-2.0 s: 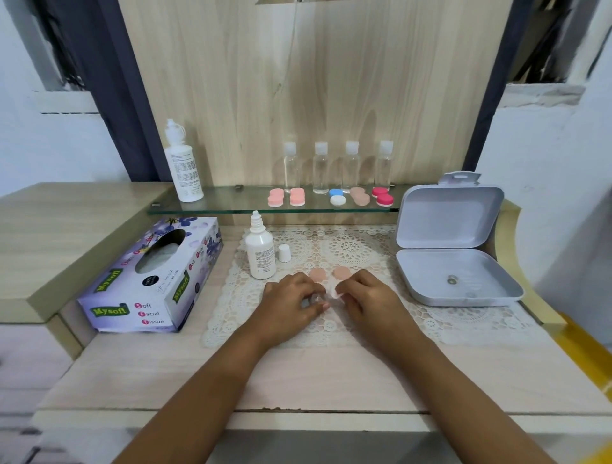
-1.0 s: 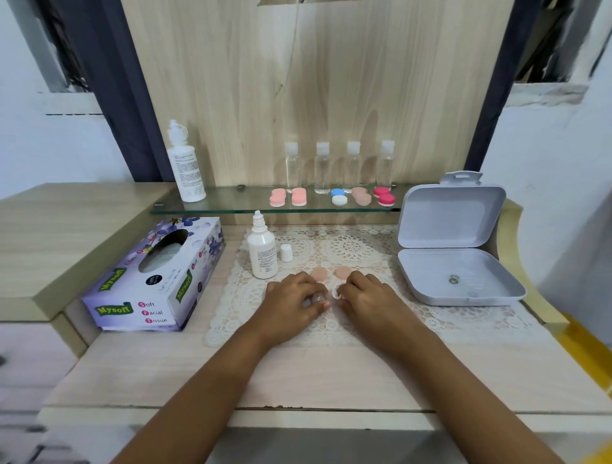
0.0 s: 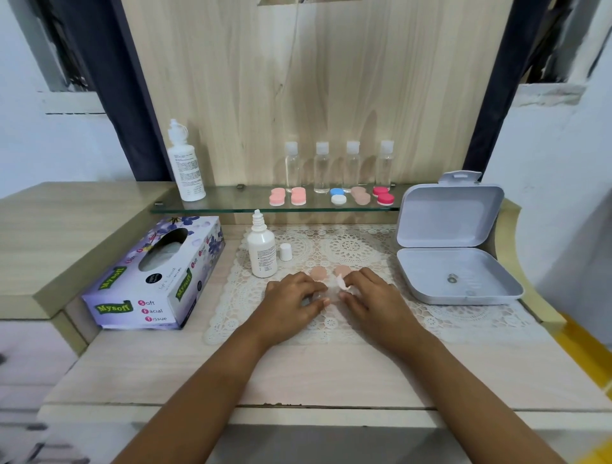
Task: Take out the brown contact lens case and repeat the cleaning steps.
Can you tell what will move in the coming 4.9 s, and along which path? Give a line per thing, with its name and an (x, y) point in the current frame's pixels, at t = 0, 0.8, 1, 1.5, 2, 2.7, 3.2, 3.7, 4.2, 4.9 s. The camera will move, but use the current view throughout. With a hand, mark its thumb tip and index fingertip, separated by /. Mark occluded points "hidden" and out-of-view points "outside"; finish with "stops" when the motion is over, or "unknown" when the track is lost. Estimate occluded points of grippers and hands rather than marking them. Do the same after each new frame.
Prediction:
clear contact lens case base: (326, 296) (326, 284) (327, 285) (325, 286) (320, 287) (314, 289) (316, 287) (322, 281) (319, 288) (327, 280)
piece of white tissue: (342, 283) (351, 272) (341, 273) (336, 281) (328, 286) (318, 285) (324, 282) (341, 278) (331, 282) (350, 274)
left hand: (330, 296)/(329, 287) (331, 295)/(330, 275) (332, 296)/(331, 276) (328, 297)/(330, 275) (327, 301)/(332, 277) (328, 302)/(336, 283) (327, 302)/(333, 279) (325, 294)/(326, 269) (327, 299)/(330, 277) (325, 292)/(328, 268)
right hand: (339, 290)/(341, 287) (342, 276)/(343, 278) (351, 279)/(347, 274) (348, 281)/(344, 281) (339, 291)/(333, 289) (329, 290)/(321, 286) (330, 294)/(323, 285) (350, 283)/(344, 282) (345, 297)/(333, 292) (356, 277)/(352, 269)

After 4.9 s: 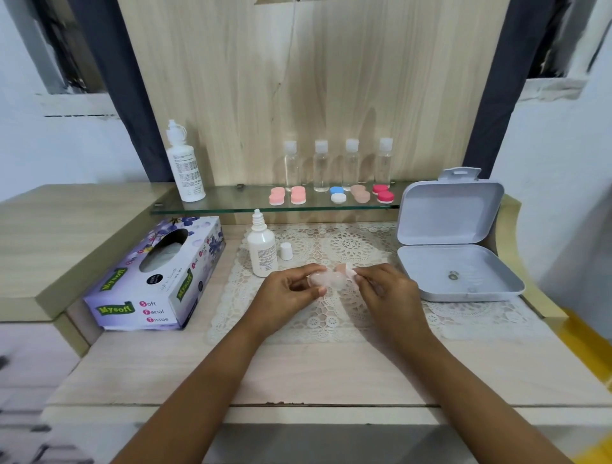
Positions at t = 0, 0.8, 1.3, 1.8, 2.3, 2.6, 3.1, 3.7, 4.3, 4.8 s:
piece of white tissue: (351, 273) (341, 278) (338, 289) (328, 283) (317, 277) (310, 272) (100, 353) outside outside outside
left hand: (326, 290)/(328, 267) (324, 287)/(332, 265) (323, 285)/(323, 270) (319, 292)/(309, 266) (317, 298)/(307, 273) (271, 323)/(271, 289) (42, 442)/(54, 392) outside outside outside
right hand: (357, 275)/(353, 268) (343, 284)/(338, 269) (347, 294)/(338, 287) (359, 291)/(358, 294) (369, 281)/(358, 268) (321, 290)/(311, 275) (98, 376)/(87, 358) outside outside outside

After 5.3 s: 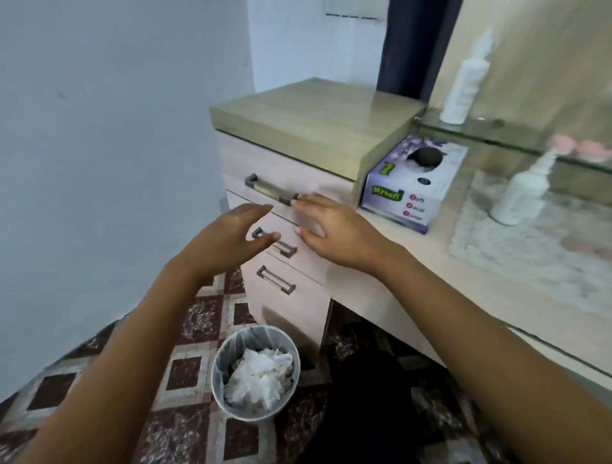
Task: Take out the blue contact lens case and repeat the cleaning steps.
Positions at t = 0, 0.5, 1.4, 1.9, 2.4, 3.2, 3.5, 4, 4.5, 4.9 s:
small white solution bottle: (521, 194) (521, 194) (521, 194) (526, 187) (521, 194) (536, 230) (538, 231) stops
left hand: (282, 234)/(274, 203) (507, 240)/(502, 202) (586, 265)/(575, 249) (550, 195)/(516, 160) (540, 206)/(521, 181) (510, 237)/(538, 210) (501, 239)/(536, 216) (500, 230)/(545, 212) stops
right hand: (295, 224)/(291, 194) (515, 233)/(511, 201) (601, 271)/(603, 259) (603, 272)/(601, 264) (603, 273)/(599, 264) (605, 272)/(602, 261) (603, 273)/(600, 264) (603, 272)/(601, 267) stops

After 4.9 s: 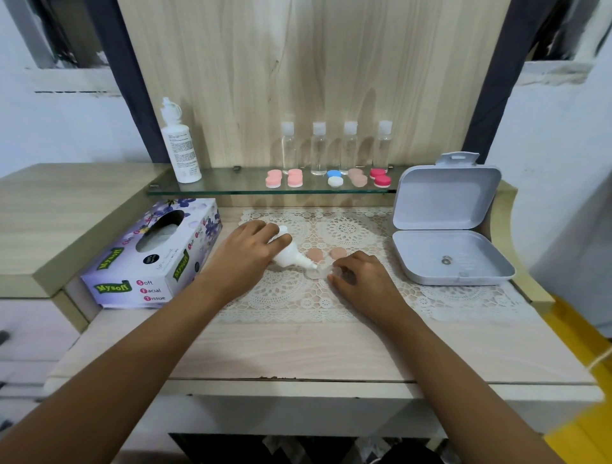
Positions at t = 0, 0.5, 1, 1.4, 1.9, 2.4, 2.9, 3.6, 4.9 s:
small white solution bottle: (287, 254) (289, 252) (302, 253) (303, 253) (304, 252) (302, 252) (275, 228) (258, 229) (258, 229)
left hand: (261, 266)/(279, 239) (265, 264)/(279, 236) (279, 261)/(293, 237) (279, 259)/(296, 237) (279, 260)/(296, 237) (281, 263)/(294, 236) (285, 239)/(268, 216) (277, 220)/(235, 196) (315, 268)/(320, 262)

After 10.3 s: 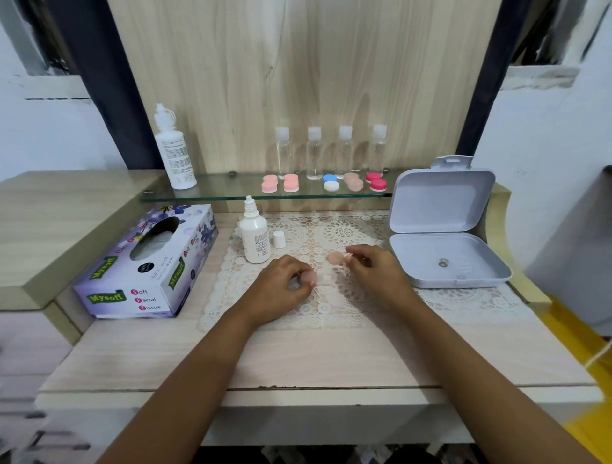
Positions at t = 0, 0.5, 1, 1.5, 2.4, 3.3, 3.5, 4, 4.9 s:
clear contact lens case base: (319, 279) (319, 279) (317, 279) (318, 280) (317, 280) (318, 280) (319, 280) (326, 261) (311, 184)
light brown lens case cap: (308, 277) (308, 277) (308, 277) (309, 278) (308, 277) (309, 277) (310, 278) (318, 254) (306, 178)
light brown lens case cap: (336, 257) (332, 258) (327, 275) (327, 276) (327, 276) (327, 276) (328, 276) (334, 261) hidden
left hand: (314, 280)/(316, 274) (311, 281)/(315, 271) (314, 281)/(316, 271) (315, 282)/(316, 272) (315, 281)/(316, 271) (315, 281)/(316, 269) (316, 281)/(316, 269) (312, 276)/(299, 248) (312, 274)/(306, 252)
right hand: (345, 254)/(344, 244) (334, 258)/(337, 257) (330, 275)/(327, 272) (319, 281)/(322, 269) (322, 279)/(323, 269) (319, 280)/(324, 273) (317, 280)/(323, 273) (331, 263)/(332, 255) (301, 180)/(320, 176)

